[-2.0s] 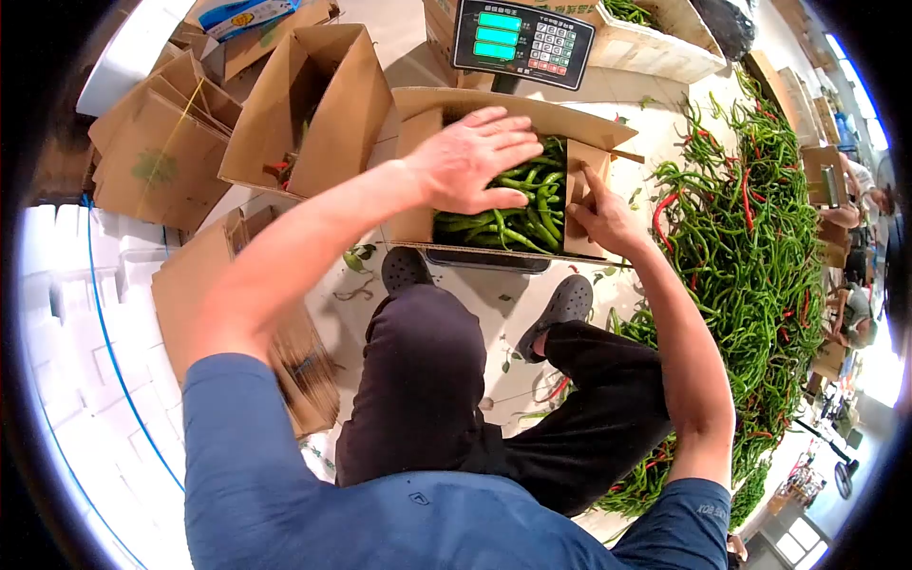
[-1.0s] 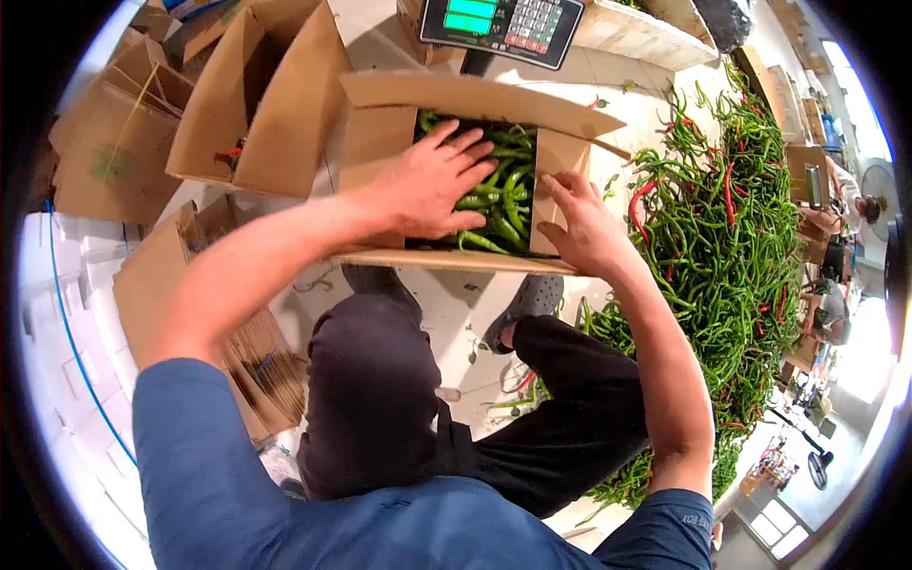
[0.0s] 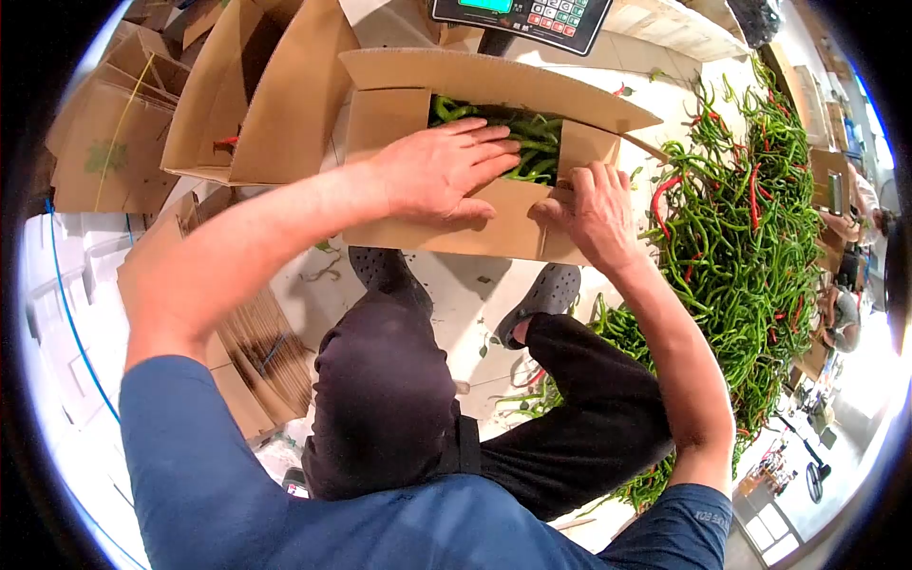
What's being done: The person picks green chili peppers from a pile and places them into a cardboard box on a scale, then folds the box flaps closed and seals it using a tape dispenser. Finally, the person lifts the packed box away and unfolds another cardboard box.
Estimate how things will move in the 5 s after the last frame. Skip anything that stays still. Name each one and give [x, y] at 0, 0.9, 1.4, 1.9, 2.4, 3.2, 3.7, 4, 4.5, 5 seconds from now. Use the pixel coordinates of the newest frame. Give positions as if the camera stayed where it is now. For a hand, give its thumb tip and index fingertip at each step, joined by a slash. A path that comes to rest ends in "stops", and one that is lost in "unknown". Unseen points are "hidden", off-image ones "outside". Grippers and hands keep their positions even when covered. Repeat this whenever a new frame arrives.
cardboard box packed with green chilies: [482, 168] [480, 177] [485, 173] [488, 176] [484, 178] [478, 180] [484, 182] [480, 188] [467, 185] [464, 178]
yellow tape dispenser: hidden hidden hidden [609, 123] [609, 123] [609, 123] [609, 123] [609, 129] [635, 102] [527, 145]
small green leaf: hidden hidden hidden hidden hidden hidden [599, 116] [599, 116] [536, 133] [498, 156]
left hand: [488, 211]/[512, 155] [502, 193]/[497, 120] [499, 189]/[503, 123] [507, 190]/[518, 127] [525, 198]/[535, 113] [547, 173]/[538, 102] [553, 181]/[542, 104] [548, 182]/[546, 107] [528, 152]/[534, 105] [505, 144]/[514, 104]
right hand: [541, 207]/[572, 179] [533, 235]/[553, 163] [572, 147]/[607, 123] [570, 155]/[608, 125] [589, 150]/[615, 127] [587, 138]/[607, 126] [606, 156]/[610, 171] [581, 147]/[580, 153] [604, 186]/[623, 150] [558, 209]/[581, 153]

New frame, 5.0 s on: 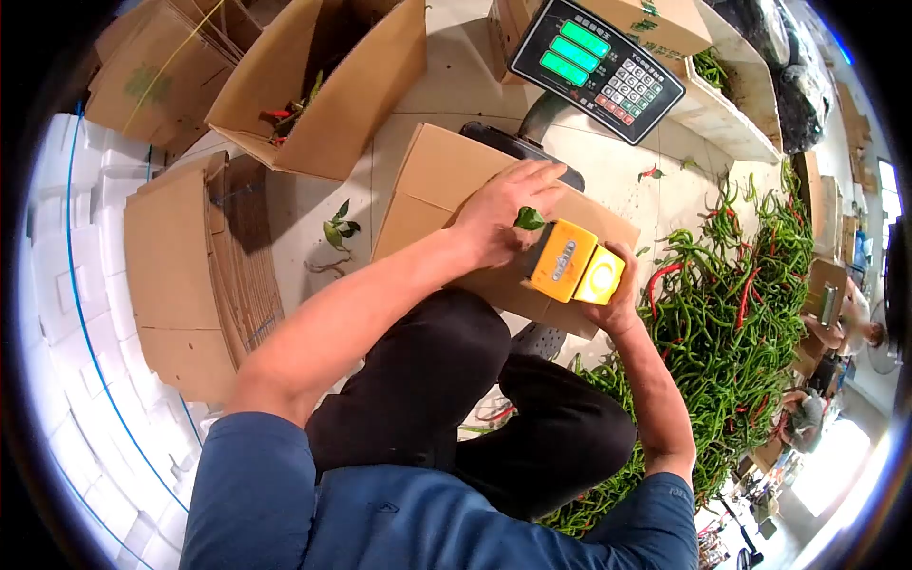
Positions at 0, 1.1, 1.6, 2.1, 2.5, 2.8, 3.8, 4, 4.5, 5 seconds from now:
cardboard box packed with green chilies: [492, 228] [502, 227] [502, 227] [502, 227] [502, 227] [502, 227] [502, 227] [502, 227] [448, 202] [451, 195]
yellow tape dispenser: [576, 264] [575, 261] [568, 261] [575, 262] [583, 266] [585, 267] [425, 205] [421, 200] [428, 199] [442, 186]
small green leaf: [529, 218] [495, 143] [304, 212] stops
left hand: [543, 220]/[562, 185] [463, 137]/[477, 134] [414, 207]/[408, 192] [530, 215]/[535, 224] [533, 212]/[530, 218] [451, 170]/[441, 170] [387, 180]/[392, 186] [397, 181]/[401, 188] [364, 155]/[393, 123] [399, 208]/[428, 119]
right hand: [569, 284]/[604, 244] [583, 282]/[610, 246] [584, 280]/[611, 243] [577, 283]/[613, 240] [584, 281]/[612, 243] [587, 282]/[616, 245] [559, 257]/[562, 219] [557, 251]/[559, 219] [559, 249]/[563, 219] [563, 260]/[572, 219]

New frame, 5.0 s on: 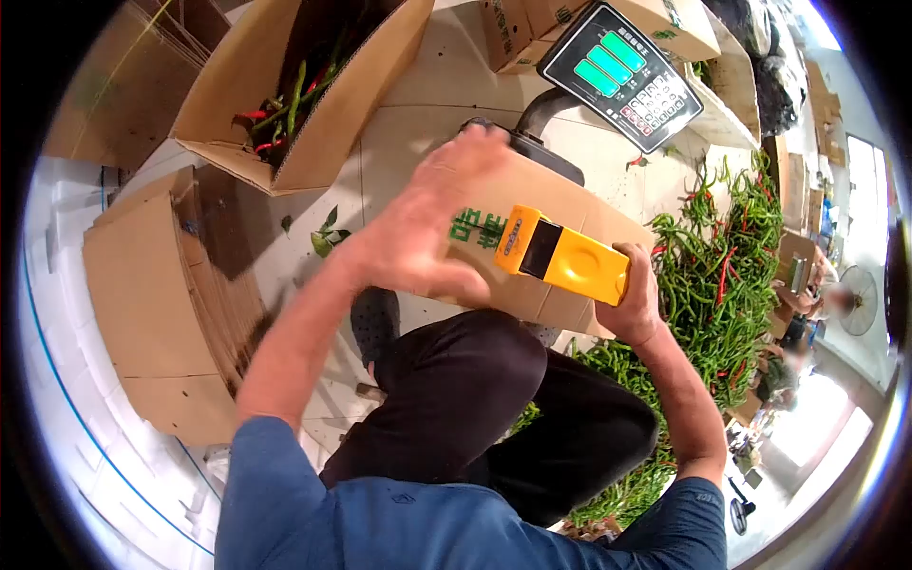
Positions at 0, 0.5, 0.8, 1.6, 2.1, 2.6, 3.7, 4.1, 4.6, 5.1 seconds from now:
cardboard box packed with green chilies: [530, 239] [555, 248] [573, 258] [612, 275] [640, 304] [630, 307] [579, 265] [609, 265] [561, 242] [555, 240]
yellow tape dispenser: [561, 255] [634, 278] [664, 302] [642, 294] [586, 266] [599, 268] [671, 308] [627, 279] [607, 252] [607, 243]
left hand: [472, 255]/[488, 143] [480, 272]/[534, 193] [552, 294]/[599, 229] [634, 313]/[664, 256] [638, 292]/[657, 266] [627, 289]/[654, 264] [408, 151]/[423, 149] [592, 205]/[603, 135] [580, 159]/[566, 106] [580, 160]/[563, 108]
right hand: [601, 279]/[616, 245] [666, 302]/[675, 273] [688, 321]/[701, 302] [628, 302]/[656, 275] [591, 270]/[594, 258] [587, 269]/[587, 263] [674, 319]/[659, 282] [621, 295]/[622, 279] [611, 266]/[611, 228] [613, 255]/[598, 227]

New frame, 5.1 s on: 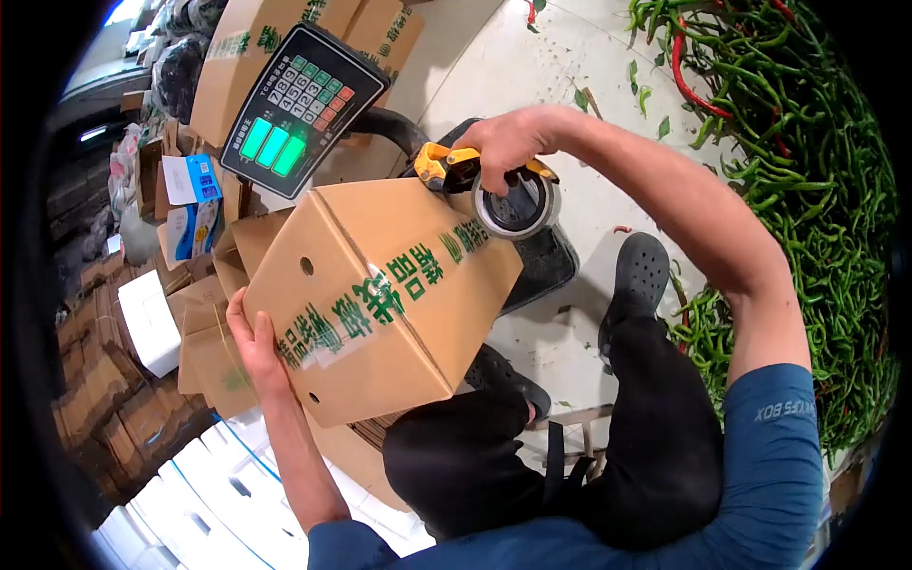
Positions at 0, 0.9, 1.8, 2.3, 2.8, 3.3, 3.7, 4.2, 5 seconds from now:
yellow tape dispenser: [492, 185] [540, 322] [559, 283] [543, 289] [481, 184] [539, 259] [536, 296] [488, 201] [570, 349]
left hand: [257, 313]/[246, 289] [270, 336]/[269, 320] [254, 257]/[257, 240] [247, 288]/[261, 277] [250, 295]/[240, 268] [258, 309]/[256, 290] [271, 354]/[279, 332] [252, 287]/[256, 262] [255, 288]/[285, 274]
right hand: [503, 192]/[470, 183] [546, 329]/[538, 265] [544, 298]/[531, 254] [532, 275]/[535, 236] [436, 170]/[458, 164] [506, 254]/[513, 236] [524, 283]/[525, 255] [447, 187]/[461, 188] [560, 352]/[546, 308]

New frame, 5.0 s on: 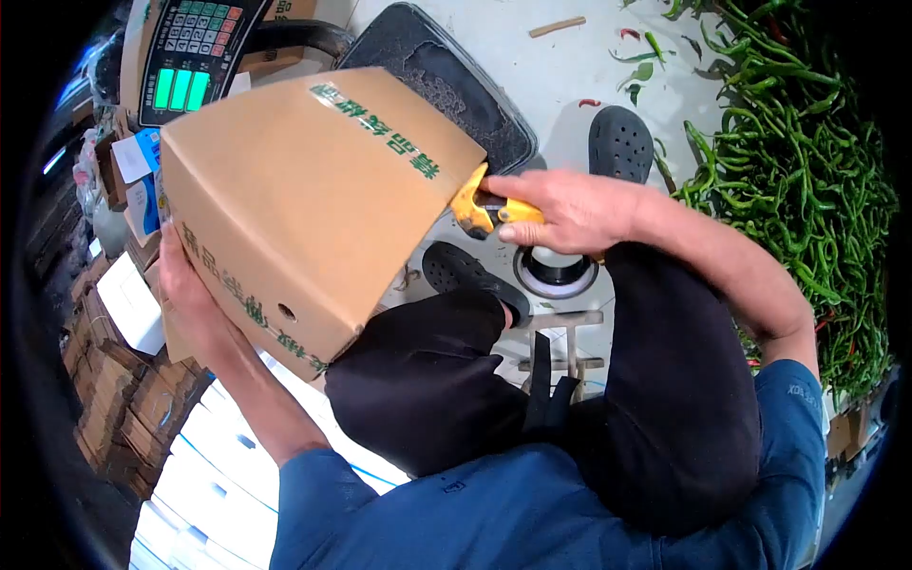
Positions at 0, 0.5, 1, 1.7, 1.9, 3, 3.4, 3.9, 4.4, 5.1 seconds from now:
cardboard box packed with green chilies: [306, 214] [308, 239] [296, 223] [287, 217] [284, 211] [276, 246] [258, 271] [309, 340] [162, 368] hidden
yellow tape dispenser: [524, 235] [486, 202] [504, 184] [517, 231] [559, 166] [536, 33] stops
left hand: [164, 228]/[195, 205] [189, 283]/[209, 254] [180, 266]/[200, 239] [164, 239]/[180, 219] [164, 241]/[180, 218] [187, 290]/[207, 266] [188, 293]/[208, 276] [279, 368]/[292, 342] [191, 341]/[196, 308] [92, 187]/[99, 166]
right hand: [503, 236]/[485, 185] [465, 205]/[466, 157] [473, 216]/[476, 180] [501, 253]/[505, 217] [542, 175]/[546, 147] [478, 53]/[469, 71] [454, 104]/[477, 118] [397, 139]/[425, 151] [51, 204]/[95, 120] [332, 461]/[310, 404]

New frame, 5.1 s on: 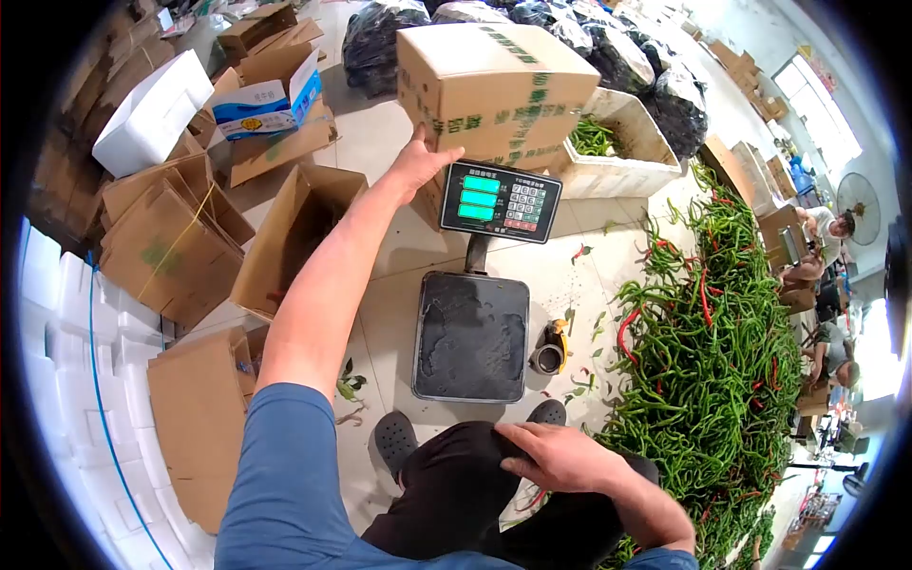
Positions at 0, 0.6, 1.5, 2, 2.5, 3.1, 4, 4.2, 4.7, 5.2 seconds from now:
flattened cardboard box: [200, 427] [200, 427] [200, 427] [200, 427] [200, 427] [200, 427] [200, 427] [200, 427] [203, 449] [104, 420]
left hand: [463, 151]/[435, 124] [483, 122]/[446, 126] [301, 402]/[292, 390] [273, 515]/[257, 504] unknown
right hand: [510, 462]/[502, 428] [544, 414]/[551, 376] [524, 436]/[543, 399] outside/[772, 531] unknown

